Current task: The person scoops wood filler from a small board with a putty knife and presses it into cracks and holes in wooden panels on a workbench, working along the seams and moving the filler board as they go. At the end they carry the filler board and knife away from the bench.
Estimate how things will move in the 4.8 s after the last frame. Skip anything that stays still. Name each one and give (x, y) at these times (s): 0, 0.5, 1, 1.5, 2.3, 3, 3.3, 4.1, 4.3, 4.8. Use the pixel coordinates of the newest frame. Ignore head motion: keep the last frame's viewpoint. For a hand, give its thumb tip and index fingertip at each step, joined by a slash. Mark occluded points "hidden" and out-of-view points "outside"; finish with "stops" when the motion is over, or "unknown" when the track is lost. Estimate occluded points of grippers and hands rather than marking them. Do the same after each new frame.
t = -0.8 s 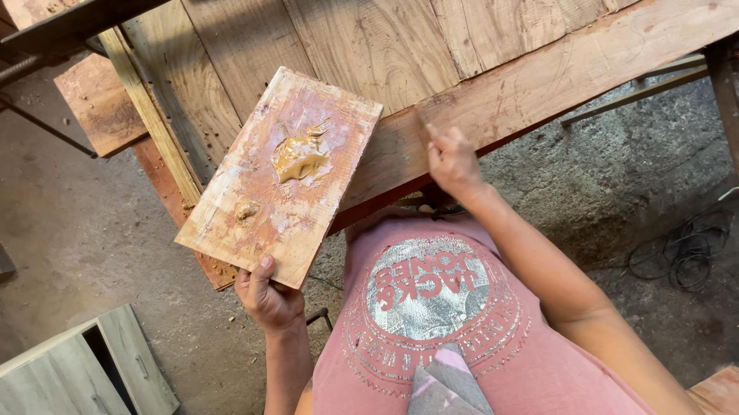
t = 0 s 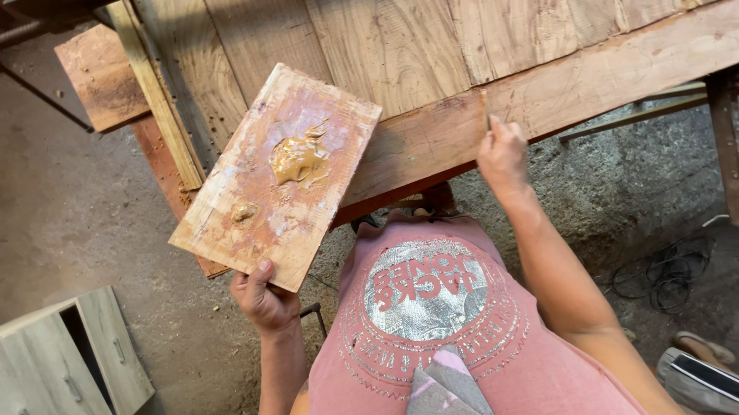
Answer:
small wooden board with filler: (281, 175) (292, 182) (295, 242) (355, 256) (381, 206) (387, 207) (387, 208) (388, 208) (390, 204) (394, 197)
narrow putty knife: (486, 113) (474, 100) outside (430, 9) (508, 34) (443, 38) (442, 40) (447, 38) (446, 36) (451, 31)
left hand: (263, 263)/(258, 240) (276, 265)/(271, 242) (323, 324)/(303, 304) (403, 336)/(370, 321) (410, 281)/(384, 265) (403, 291)/(378, 262) (402, 287)/(390, 261) (413, 272)/(397, 260) (412, 268)/(397, 258) (425, 257)/(408, 250)
right hand: (486, 130)/(483, 118) (488, 111)/(474, 96) outside (450, 8)/(437, 5) (530, 37)/(521, 18) (454, 27)/(459, 31) (452, 32)/(460, 36) (458, 29)/(463, 33) (457, 29)/(463, 32) (462, 22)/(464, 25)

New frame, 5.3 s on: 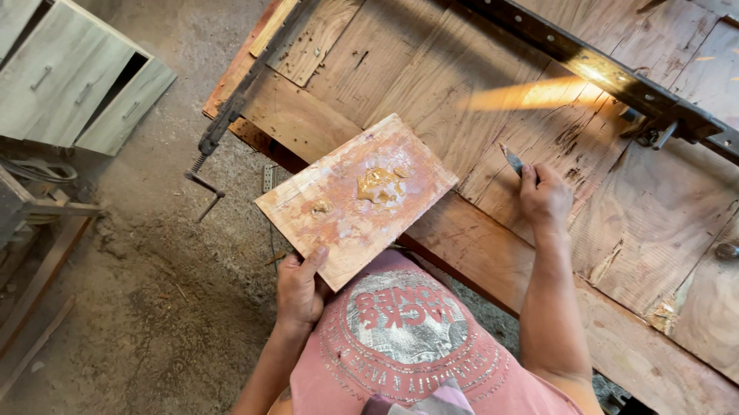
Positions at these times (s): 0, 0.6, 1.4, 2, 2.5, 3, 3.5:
small wooden board with filler: (359, 199) (335, 182) (360, 183) (446, 285) (565, 365) (621, 392) (685, 410)
narrow putty knife: (515, 163) (510, 265) (450, 358) outside outside outside outside
left hand: (323, 250)/(326, 237) (286, 229)/(298, 206) (286, 216)/(301, 196) (370, 297)/(388, 275) (480, 356)/(495, 340) (538, 393)/(552, 371) outside/(611, 404)
right hand: (527, 167)/(530, 177) (516, 275)/(520, 283) (447, 369)/(455, 372) outside outside outside outside

